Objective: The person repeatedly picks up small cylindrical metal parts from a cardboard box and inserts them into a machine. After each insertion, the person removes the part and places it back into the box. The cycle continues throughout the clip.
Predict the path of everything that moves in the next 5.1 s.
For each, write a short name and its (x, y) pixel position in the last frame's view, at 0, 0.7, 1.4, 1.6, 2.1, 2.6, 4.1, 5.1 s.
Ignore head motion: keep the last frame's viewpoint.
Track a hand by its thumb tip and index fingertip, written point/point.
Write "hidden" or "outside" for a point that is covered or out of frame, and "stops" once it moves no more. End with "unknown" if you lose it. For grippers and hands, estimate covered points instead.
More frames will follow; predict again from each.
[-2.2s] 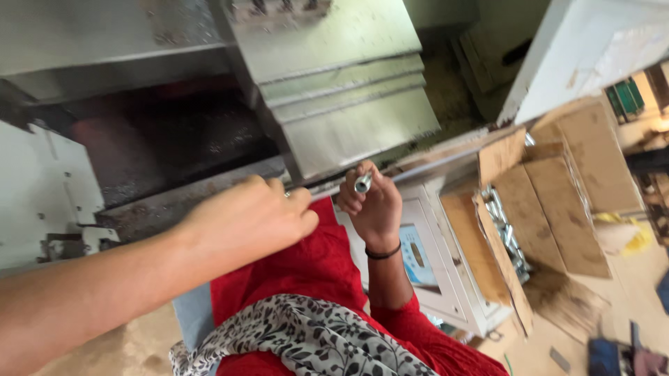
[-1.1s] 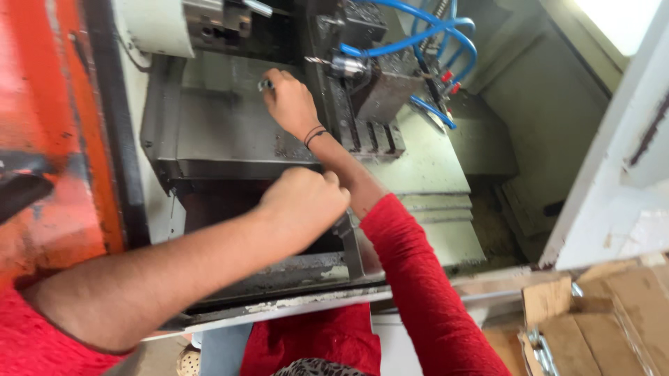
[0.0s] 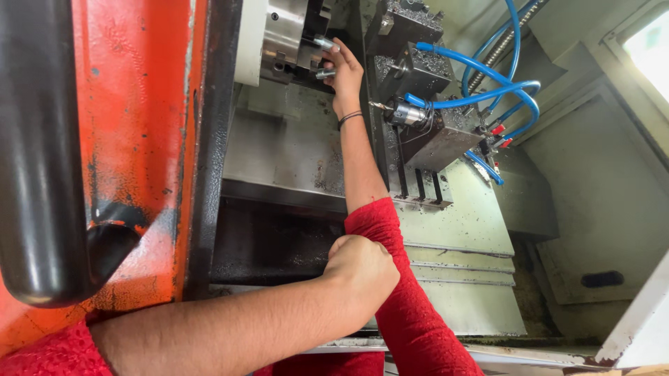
small cylindrical metal part: (325, 74) (320, 72) (326, 92) (328, 98) (525, 265) outside hidden hidden
small cylindrical metal part: (324, 43) (323, 35) (321, 43) (343, 51) stops
small cylindrical metal part: hidden hidden hidden hidden (425, 273) hidden (454, 333) hidden
left hand: (343, 293)/(354, 277) (340, 297)/(353, 284) (344, 300)/(355, 289) (359, 285)/(366, 276) (398, 265)/(418, 262) outside (430, 332)/(451, 319) (422, 331)/(435, 315)
right hand: (335, 49)/(334, 40) (328, 40)/(332, 30) (326, 49)/(333, 33) (333, 67)/(345, 51) (525, 249)/(511, 224) outside (455, 333)/(432, 310) (435, 318)/(421, 310)

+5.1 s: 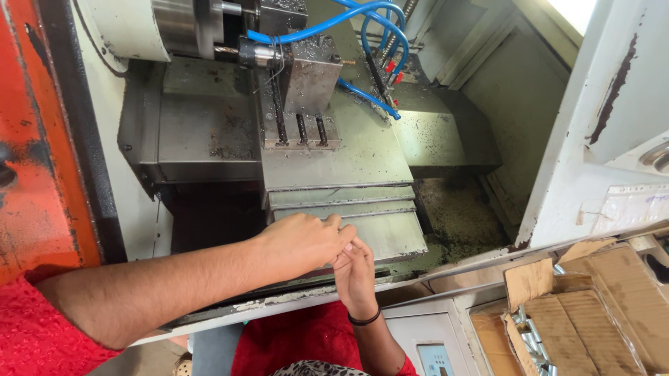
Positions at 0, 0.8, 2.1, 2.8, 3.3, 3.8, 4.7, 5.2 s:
small cylindrical metal part: (231, 8) (231, 8) (231, 8) (231, 8) (211, 25) (209, 35) (200, 41) (201, 47)
small cylindrical metal part: hidden (351, 229) (333, 195) (232, 48) (221, 8) (208, 12) hidden hidden
left hand: (327, 252)/(335, 234) (305, 239)/(310, 228) (279, 221)/(281, 218) (241, 205)/(249, 192) (235, 210)/(245, 191) (227, 217)/(240, 198) (238, 222)/(248, 200) (243, 222)/(252, 198)
right hand: (348, 243)/(335, 239) (349, 242)/(350, 226) (327, 206)/(331, 189) (238, 50)/(242, 47) (237, 16)/(236, 12) (219, 18)/(218, 10) (207, 23)/(206, 27) (207, 28)/(210, 27)

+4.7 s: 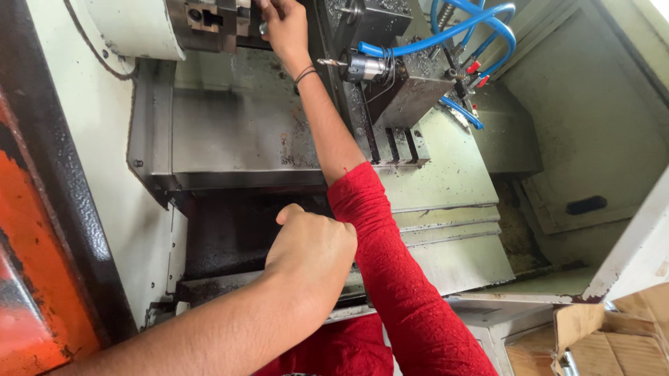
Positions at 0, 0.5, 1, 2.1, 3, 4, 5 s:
small cylindrical metal part: (263, 28) (263, 35) (288, 61) outside hidden hidden hidden
small cylindrical metal part: hidden hidden hidden hidden (445, 316) (425, 327) (438, 303)
left hand: (309, 278)/(321, 248) (315, 279)/(326, 245) (320, 243)/(326, 237) (393, 313)/(414, 306) (436, 302)/(445, 291) (414, 325)/(433, 307) (423, 350)/(422, 324)
right hand: outside/(259, 4) (261, 5)/(263, 4) (275, 64)/(276, 23) outside (459, 331)/(461, 294) (400, 324)/(412, 315) (427, 311)/(417, 287)

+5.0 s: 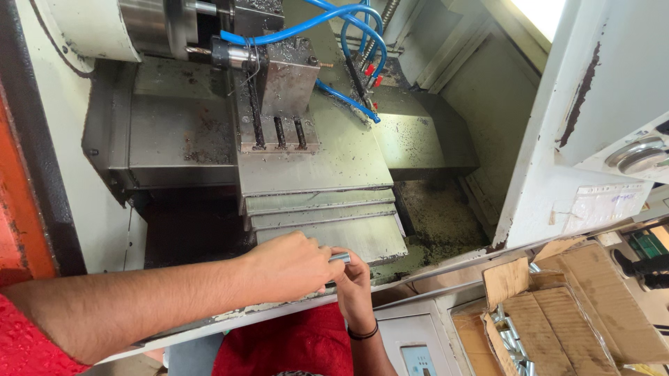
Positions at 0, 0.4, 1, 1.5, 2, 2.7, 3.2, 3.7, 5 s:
small cylindrical metal part: (205, 7) (205, 7) (205, 7) (205, 7) (205, 7) (221, 22) (200, 47) (200, 44) (195, 53)
small cylindrical metal part: (339, 258) (336, 260) (333, 263) (319, 242) (205, 100) outside (190, 14) (187, 10) (181, 13)
left hand: (320, 292)/(319, 272) (314, 296)/(319, 278) (307, 276)/(317, 263) (287, 270)/(290, 264) (247, 222)/(253, 204) (233, 233)/(233, 219) (221, 242)/(228, 229) (223, 242)/(230, 228) (217, 253)/(222, 238)
right hand: (334, 269)/(329, 252) (329, 268)/(327, 251) (323, 274)/(322, 252) (323, 252)/(322, 235) (208, 110)/(216, 99) (238, 5)/outside (206, 16)/(204, 8) (203, 14)/(199, 4) (192, 20)/(192, 4)

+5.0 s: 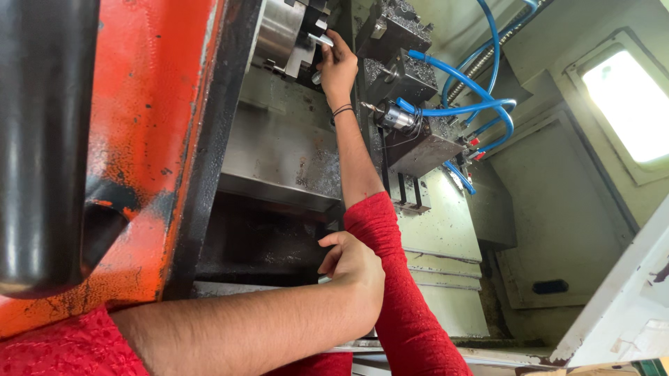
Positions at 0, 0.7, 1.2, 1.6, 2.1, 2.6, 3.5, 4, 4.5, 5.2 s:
small cylindrical metal part: (317, 77) (422, 238) (658, 325) hidden hidden hidden hidden hidden hidden hidden
small cylindrical metal part: (323, 40) (367, 61) stops
left hand: (323, 301)/(326, 284) (398, 271)/(403, 265) (394, 288)/(417, 285) (376, 296)/(403, 291) (404, 312)/(420, 311) (421, 337)/(426, 326) (419, 342)/(424, 335) (411, 341)/(416, 335) (411, 342)/(416, 336) (397, 350)/(416, 336)
right hand: (323, 45)/(328, 31) (392, 236)/(386, 212) outside outside outside/(651, 372) (409, 341)/(407, 335) (420, 344)/(408, 341) (417, 344)/(399, 328) (415, 344)/(401, 330) (413, 347)/(399, 337)

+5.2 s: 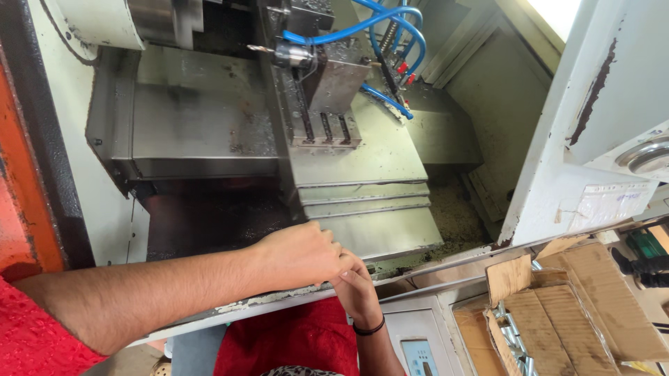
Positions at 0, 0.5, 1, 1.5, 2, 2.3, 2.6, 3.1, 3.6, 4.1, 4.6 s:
small cylindrical metal part: hidden (205, 4) (205, 4) (205, 4) (215, 2) (204, 28) (200, 28) (197, 35) (195, 29) (201, 34) (295, 157)
small cylindrical metal part: hidden hidden (349, 206) (229, 84) outside (208, 6) (201, 2) outside outside (202, 7) (202, 7)
left hand: (322, 275)/(337, 259) (321, 279)/(329, 260) (309, 209)/(308, 196) (273, 229)/(276, 206) (253, 237)/(259, 205) (254, 236)/(255, 209) (250, 243)/(255, 208) (252, 246)/(258, 213) (247, 245)/(257, 216) (257, 236)/(259, 209) (278, 192)/(283, 182)
right hand: (343, 271)/(331, 267) (340, 269)/(332, 271) (357, 218)/(351, 203) (236, 92)/(236, 82) outside (230, 15)/(228, 9) (220, 8)/(218, 4) outside/(213, 18) (213, 7)/outside (216, 14)/outside (292, 168)/(273, 144)

